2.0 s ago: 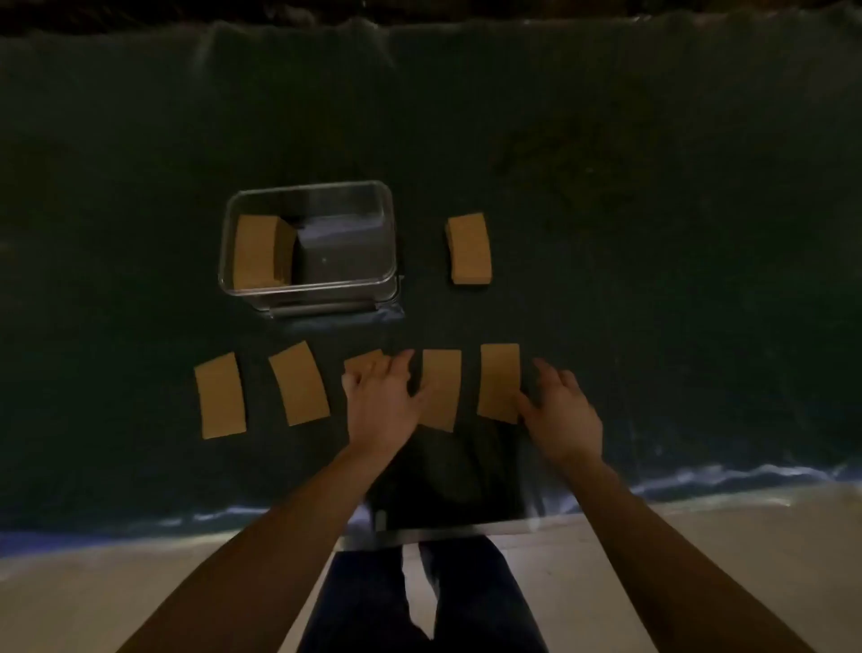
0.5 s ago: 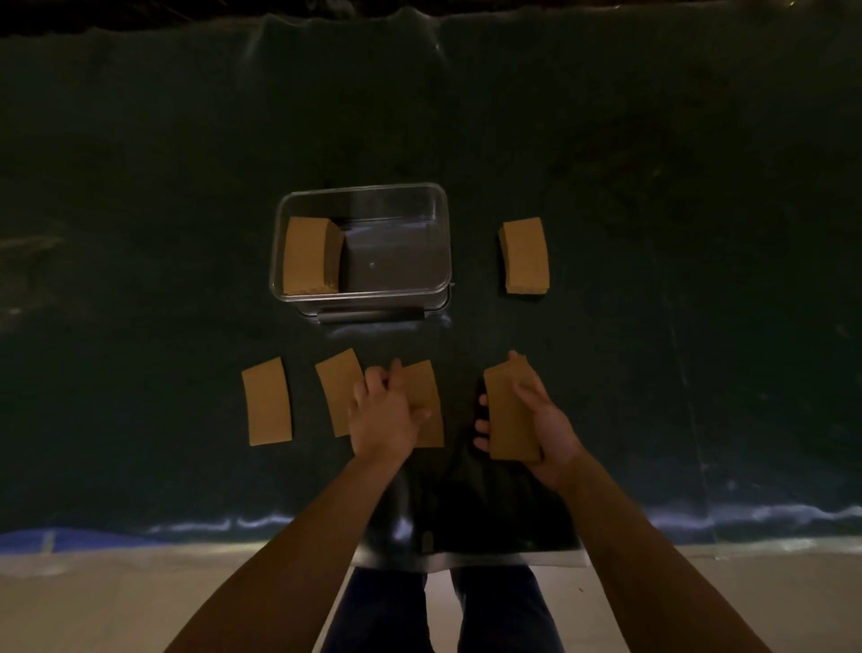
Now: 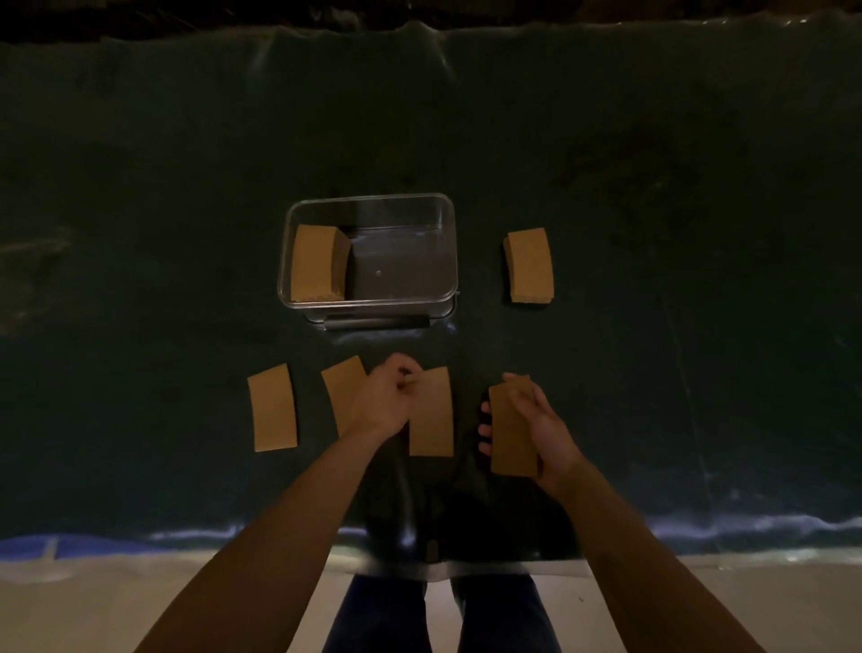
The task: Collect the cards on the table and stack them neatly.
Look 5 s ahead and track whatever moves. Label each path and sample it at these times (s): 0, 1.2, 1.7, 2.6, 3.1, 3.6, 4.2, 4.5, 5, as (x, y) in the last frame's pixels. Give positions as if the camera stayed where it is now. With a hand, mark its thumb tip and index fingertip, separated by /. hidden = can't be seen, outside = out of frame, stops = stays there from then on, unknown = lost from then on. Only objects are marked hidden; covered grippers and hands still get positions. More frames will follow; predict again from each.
brown cardboard card: (430, 412) (442, 428) (417, 422) hidden hidden hidden hidden hidden hidden
brown cardboard card: (347, 394) (343, 401) (273, 411) (388, 404) (379, 396) (391, 406) (409, 350) (443, 316) (533, 266)
left hand: (419, 387)/(419, 376) (332, 388)/(332, 366) (262, 392)/(256, 370) (382, 384)/(376, 363) (370, 466)/(393, 328) (376, 476)/(419, 335) (397, 418)/(443, 284) (429, 317)/(411, 261) (512, 263)/(511, 259)
right hand: (509, 389)/(500, 378) (445, 384)/(434, 376) (421, 377)/(412, 368) (390, 347)/(360, 363) (408, 324)/(366, 339) (416, 320)/(370, 343) (411, 351)/(410, 345) (455, 322)/(455, 309) (544, 271)/(546, 256)

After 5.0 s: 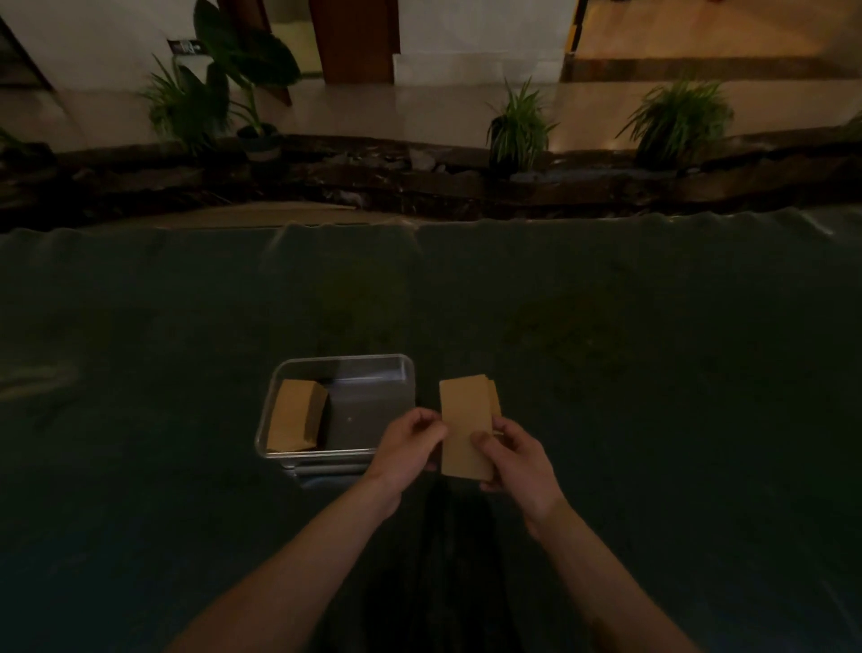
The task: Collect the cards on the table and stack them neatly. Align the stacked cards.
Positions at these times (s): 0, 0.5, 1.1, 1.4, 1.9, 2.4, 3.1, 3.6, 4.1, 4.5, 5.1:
brown cardboard card: (466, 427) (482, 401) (479, 409) hidden hidden hidden hidden hidden hidden hidden hidden
thick stack of brown cards: (494, 401) (494, 401) (494, 401) (480, 410) (483, 413) (486, 423) (312, 529) (242, 553) (253, 556) (258, 553) (263, 556)
left hand: (449, 424)/(450, 420) (463, 398)/(467, 395) (465, 409)/(463, 407) (466, 408)/(466, 411) (470, 412)/(471, 415) (467, 443)/(484, 441) (308, 572)/(295, 494) (221, 528)/(236, 534) (240, 535)/(248, 533) (109, 538)/(129, 517) (195, 543)/(217, 516)
right hand: (475, 431)/(477, 418) (498, 407)/(500, 387) (494, 415)/(498, 399) (494, 412)/(496, 401) (483, 416)/(511, 407) (482, 440)/(492, 421) (317, 568)/(317, 508) (254, 588)/(245, 536) (255, 577)/(268, 531) (254, 573)/(272, 535) (260, 578)/(274, 536)

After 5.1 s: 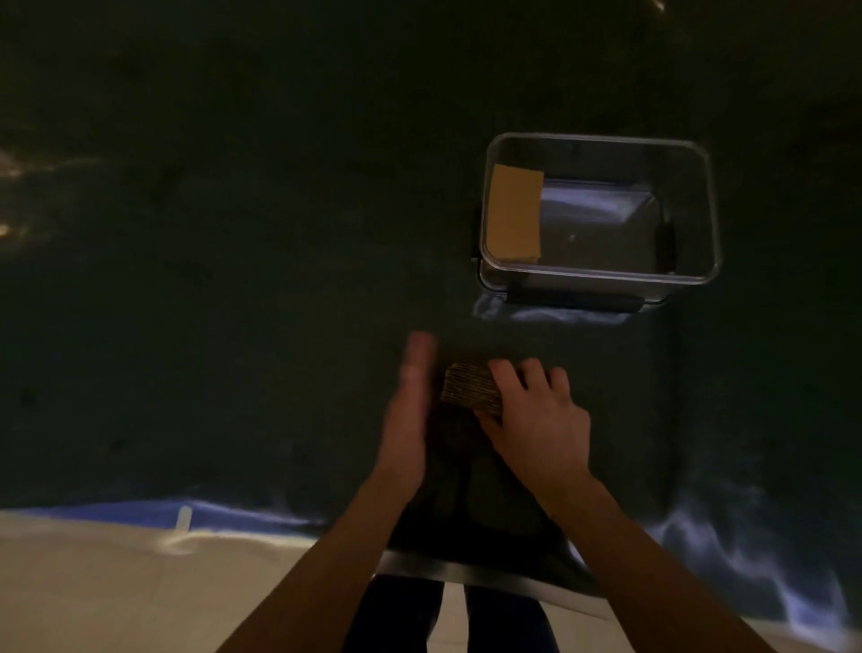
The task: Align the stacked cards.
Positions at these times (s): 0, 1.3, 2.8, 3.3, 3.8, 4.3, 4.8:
thick stack of brown cards: (482, 389) (487, 395) (503, 407) (489, 403) (491, 404) (499, 405) (500, 410)
left hand: (428, 365)/(426, 336) (502, 416)/(488, 356) (470, 429)/(475, 382) (453, 426)/(456, 379) (450, 424)/(449, 380) (453, 421)/(446, 377) (457, 428)/(458, 387)
right hand: (481, 413)/(496, 369) (493, 412)/(499, 378) (511, 442)/(531, 375) (509, 435)/(523, 385) (516, 434)/(531, 388) (523, 437)/(537, 390) (516, 445)/(527, 411)

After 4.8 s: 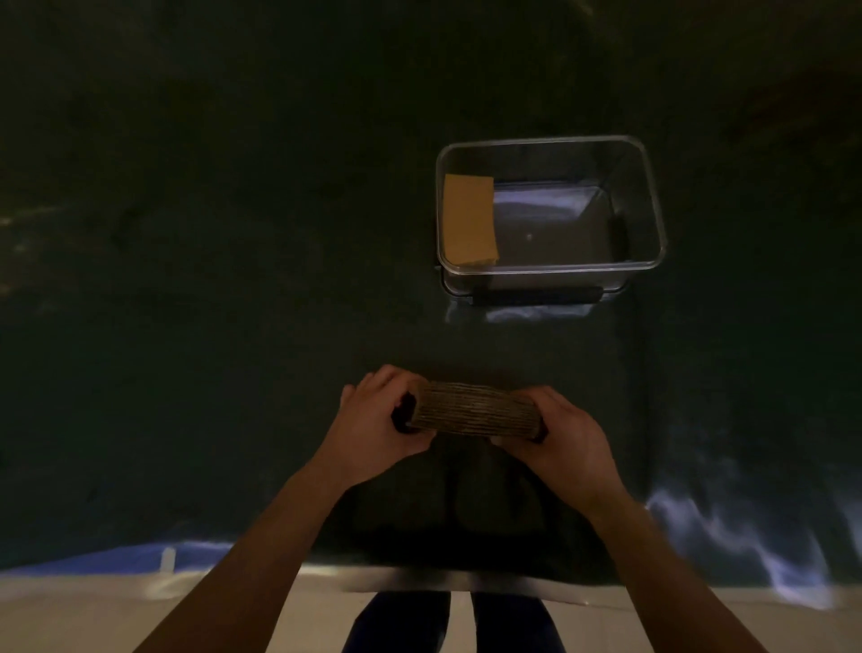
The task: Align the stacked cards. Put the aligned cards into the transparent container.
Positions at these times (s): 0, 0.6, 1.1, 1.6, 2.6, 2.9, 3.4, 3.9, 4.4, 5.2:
thick stack of brown cards: (474, 411) (487, 395) (616, 447) outside outside (784, 106) (667, 158) (663, 139) (695, 95) (628, 132)
left hand: (434, 434)/(431, 392) (465, 373)/(469, 332) (611, 383)/(640, 292) outside/(797, 75) (755, 82)/(822, 113) outside outside (734, 49)/(731, 14) outside (656, 79)/(637, 78)
right hand: (493, 443)/(500, 408) (520, 459)/(494, 375) (684, 471)/(590, 284) outside outside (734, 132)/outside (628, 168)/(695, 37) (610, 170)/(668, 55) (727, 106)/(638, 114) (614, 145)/(632, 122)

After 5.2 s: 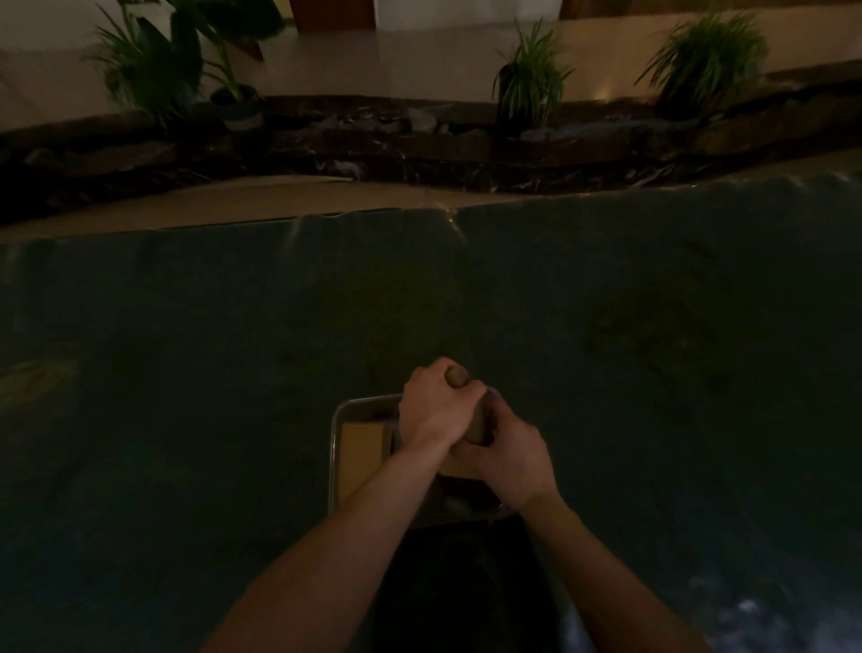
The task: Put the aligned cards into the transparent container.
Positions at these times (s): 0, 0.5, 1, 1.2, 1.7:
thick stack of brown cards: (465, 420) (467, 421) (466, 450) (471, 457) (482, 455)
left hand: (480, 378)/(468, 376) (465, 406)/(457, 404) (459, 428)/(448, 421) (464, 440)/(443, 425) (473, 437)/(464, 434)
right hand: (450, 440)/(471, 405) (460, 427)/(466, 415) (512, 423)/(513, 415) (509, 431)/(503, 429) (508, 430)/(504, 427)

